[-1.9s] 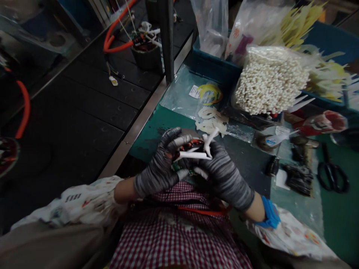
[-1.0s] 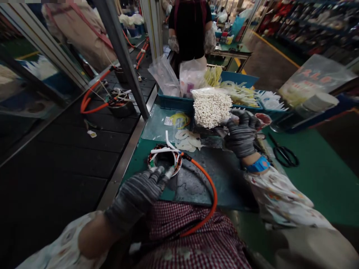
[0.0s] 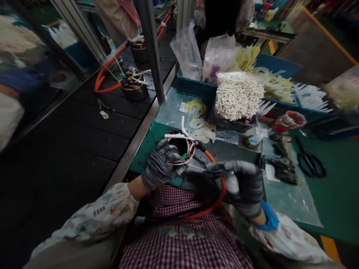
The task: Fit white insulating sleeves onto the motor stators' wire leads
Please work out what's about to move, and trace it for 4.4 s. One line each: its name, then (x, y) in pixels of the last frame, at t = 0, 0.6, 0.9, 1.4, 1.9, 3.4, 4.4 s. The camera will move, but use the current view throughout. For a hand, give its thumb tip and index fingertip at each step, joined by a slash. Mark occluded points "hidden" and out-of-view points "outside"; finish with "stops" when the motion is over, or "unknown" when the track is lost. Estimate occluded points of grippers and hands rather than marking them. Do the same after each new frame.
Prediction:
white cable tie: (196, 171) (179, 147) (184, 159) (184, 158) (182, 156) hidden hidden
left hand: (184, 164)/(180, 159) (184, 162)/(185, 159) (183, 163)/(184, 158) (185, 165)/(183, 158) (185, 162)/(182, 161) (174, 164)/(173, 161) (178, 167)/(177, 160)
right hand: (223, 173)/(222, 170) (179, 152)/(181, 155) (184, 153)/(181, 152) (185, 167)/(180, 167) (173, 147)/(172, 150) (213, 117)/(214, 113) (180, 191)/(174, 184)

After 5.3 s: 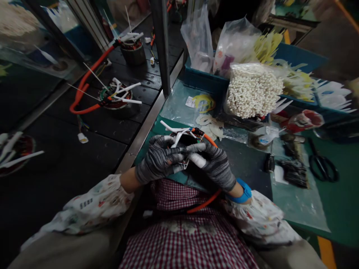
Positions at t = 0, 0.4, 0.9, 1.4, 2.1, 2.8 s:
motor stator with orange cable: (187, 147) (187, 145) (183, 148) (185, 145) (190, 160) hidden
small white glue bottle: (266, 138) (266, 138) (265, 137) (265, 137) (198, 184) (206, 189)
white cable tie: (185, 164) (187, 157) (184, 156) (180, 165) (186, 196) hidden
left hand: (180, 163)/(184, 157) (180, 164)/(184, 157) (181, 160)/(181, 159) (179, 139)/(178, 136) (186, 159)/(186, 136) unknown
right hand: (189, 155)/(185, 150) (182, 169)/(180, 164) (187, 143)/(180, 145) (263, 139)/(266, 140) (197, 186)/(194, 174) (199, 188)/(200, 183)

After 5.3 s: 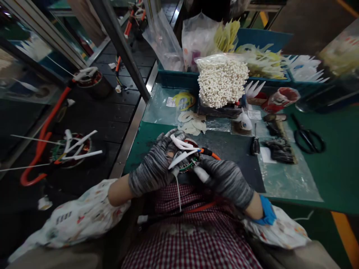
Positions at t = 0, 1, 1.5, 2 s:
motor stator with orange cable: (185, 155) (185, 150) (157, 141) (121, 129)
white cable tie: (179, 193) (172, 183) hidden hidden
left hand: (179, 165)/(186, 138) (179, 156)/(178, 137) unknown
right hand: (200, 167)/(200, 169) (224, 159)/(224, 149) unknown

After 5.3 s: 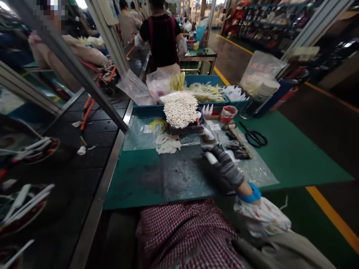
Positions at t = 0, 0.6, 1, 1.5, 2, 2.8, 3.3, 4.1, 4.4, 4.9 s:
small white glue bottle: (208, 134) (208, 130) (216, 131) (195, 147) (195, 151) (195, 153) (196, 154) (201, 157) stops
black-handled cutting pliers: (239, 151) (239, 151) (239, 151) (239, 151) hidden hidden (242, 152) (218, 148) (215, 144) (211, 144)
right hand: (206, 153)/(201, 148) (207, 131)/(207, 131) (217, 129)/(213, 130) (197, 148)/(195, 146) (232, 138)/(230, 133) (235, 142)/(238, 136) (236, 145)/(239, 144) (220, 151)/(221, 147) (218, 151)/(217, 148) (215, 152)/(215, 151)

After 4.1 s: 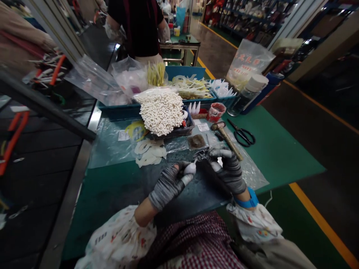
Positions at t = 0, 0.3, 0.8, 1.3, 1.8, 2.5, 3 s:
black-handled cutting pliers: (209, 156) (206, 154) (202, 155) (201, 158) (203, 161) (224, 139) (222, 143)
left hand: (191, 173)/(192, 168) (191, 171)/(192, 165) (189, 172)/(192, 164) (190, 173)/(195, 163) (192, 175)/(196, 169) (188, 168)/(190, 162) (186, 169)/(185, 154)
right hand: (212, 159)/(213, 156) (209, 161)/(209, 160) (206, 162)/(206, 165) (202, 163)/(199, 152) (207, 162)/(202, 155) (226, 143)/(232, 127) (191, 172)/(189, 161)

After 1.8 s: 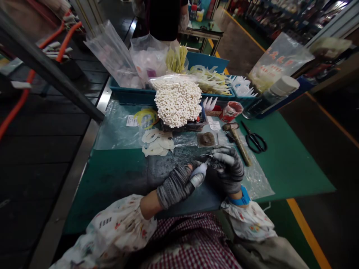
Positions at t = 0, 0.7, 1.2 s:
small white glue bottle: (200, 171) (195, 164) (196, 163)
black-handled cutting pliers: (216, 161) (235, 142) (238, 145)
left hand: (200, 173)/(204, 168) (196, 166)/(199, 160) (193, 166)/(194, 150)
right hand: (218, 163)/(215, 154) (236, 146)/(246, 130) (199, 170)/(198, 158)

